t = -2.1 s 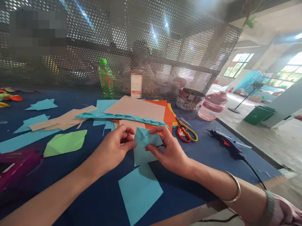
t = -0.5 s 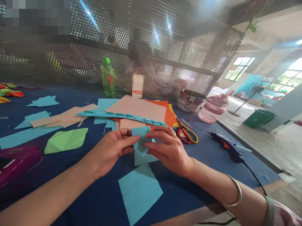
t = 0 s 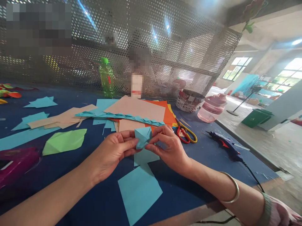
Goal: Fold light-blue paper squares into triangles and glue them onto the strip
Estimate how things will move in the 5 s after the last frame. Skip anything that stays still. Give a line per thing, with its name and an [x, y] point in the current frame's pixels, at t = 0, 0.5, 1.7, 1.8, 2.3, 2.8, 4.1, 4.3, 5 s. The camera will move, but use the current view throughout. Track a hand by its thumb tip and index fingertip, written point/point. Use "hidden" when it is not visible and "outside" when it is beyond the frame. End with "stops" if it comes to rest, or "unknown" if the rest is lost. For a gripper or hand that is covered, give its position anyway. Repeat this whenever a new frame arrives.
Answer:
folded light-blue paper: [143, 137] [143, 136] [143, 137] [143, 138] [144, 137] [143, 138] [141, 150] [140, 151] [142, 153]
left hand: [146, 139]/[146, 135] [151, 143]/[150, 136] [153, 147]/[150, 140] [152, 148]/[150, 140] [152, 149]/[148, 141] [148, 150]/[143, 145] [140, 151]/[144, 144] [137, 150]/[142, 147] [137, 155]/[138, 160]
right hand: [145, 146]/[149, 146] [147, 142]/[153, 146] [147, 145]/[155, 147] [146, 145]/[155, 143] [148, 144]/[156, 134] [148, 144]/[155, 134] [144, 156]/[145, 153] [147, 157]/[147, 155] [150, 155]/[147, 156]

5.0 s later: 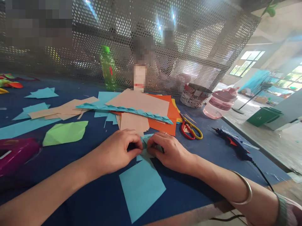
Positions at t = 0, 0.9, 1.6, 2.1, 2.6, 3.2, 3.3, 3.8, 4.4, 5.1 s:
left hand: [139, 150]/[140, 155] [132, 150]/[138, 154] [132, 155]/[136, 165] [140, 158]/[132, 167] unknown
right hand: [152, 150]/[150, 151] [148, 153]/[147, 153] [153, 150]/[148, 158] [156, 153]/[148, 160] [158, 153]/[149, 162] [159, 152]/[151, 161] [159, 152]/[151, 161] [164, 149]/[146, 149] [154, 152]/[152, 151] [157, 152]/[153, 155]

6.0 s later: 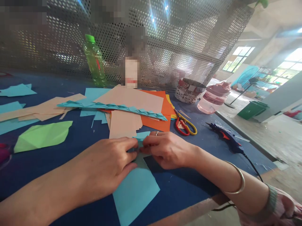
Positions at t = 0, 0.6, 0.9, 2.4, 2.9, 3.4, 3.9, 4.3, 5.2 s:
folded light-blue paper: [140, 146] [142, 145] [143, 145] [140, 140] stops
right hand: [152, 150]/[145, 156] [158, 141]/[138, 140] [159, 142]/[143, 143] [147, 144]/[145, 146] [148, 145]/[143, 147] [149, 147]/[145, 151] [151, 146]/[146, 152] [150, 146]/[146, 151] [156, 146]/[149, 154]

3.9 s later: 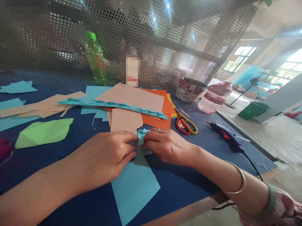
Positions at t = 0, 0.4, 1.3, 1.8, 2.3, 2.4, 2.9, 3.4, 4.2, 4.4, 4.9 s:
left hand: [136, 150]/[135, 156] [137, 151]/[137, 154] [138, 152]/[135, 154] [139, 152]/[138, 152] [140, 148]/[141, 146] [140, 148]/[142, 145] [138, 150]/[137, 155] [139, 150]/[140, 150] [139, 152]/[139, 155] [138, 152]/[137, 156] [138, 152]/[135, 158]
right hand: [151, 144]/[146, 150] [150, 144]/[146, 149] [156, 144]/[149, 152] [159, 138]/[145, 139] [153, 142]/[149, 142] [150, 143]/[146, 143] [149, 141]/[143, 144] [147, 145]/[143, 148] [154, 143]/[146, 149] [155, 144]/[150, 151] [159, 145]/[155, 152]

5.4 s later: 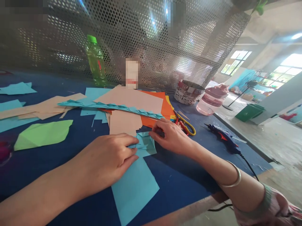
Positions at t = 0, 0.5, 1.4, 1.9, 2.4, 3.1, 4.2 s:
left hand: [138, 153]/[136, 158] [136, 142]/[139, 138] [138, 142]/[135, 144] [128, 140]/[132, 146] [135, 147]/[130, 155] [134, 142]/[128, 147] [138, 143]/[134, 149]
right hand: [152, 134]/[154, 134] [147, 141]/[153, 135] [150, 132]/[144, 130] [151, 140]/[147, 143] [146, 149]/[145, 148] [144, 143]/[142, 140] [144, 144]/[146, 146]

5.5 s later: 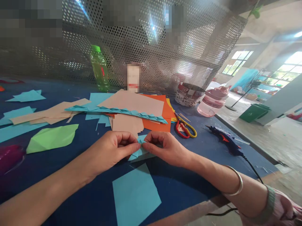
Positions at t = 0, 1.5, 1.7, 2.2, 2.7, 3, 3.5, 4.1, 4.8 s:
folded light-blue paper: [139, 148] [142, 139] [142, 138] [141, 139] [140, 137] [139, 137] [140, 139] [140, 140] [143, 142]
left hand: [146, 147]/[138, 151] [140, 146]/[130, 157] [136, 139]/[129, 151] [143, 143]/[137, 147] [139, 139]/[134, 143] [141, 139]/[135, 140] [140, 141]/[133, 145] [140, 141]/[131, 147] [142, 143]/[138, 149]
right hand: [143, 145]/[146, 150] [148, 137]/[150, 141] [149, 135]/[151, 140] [143, 144]/[145, 146] [143, 145]/[144, 146] [142, 145]/[143, 144] [144, 144]/[150, 152] [144, 145]/[156, 150] [145, 146]/[153, 153]

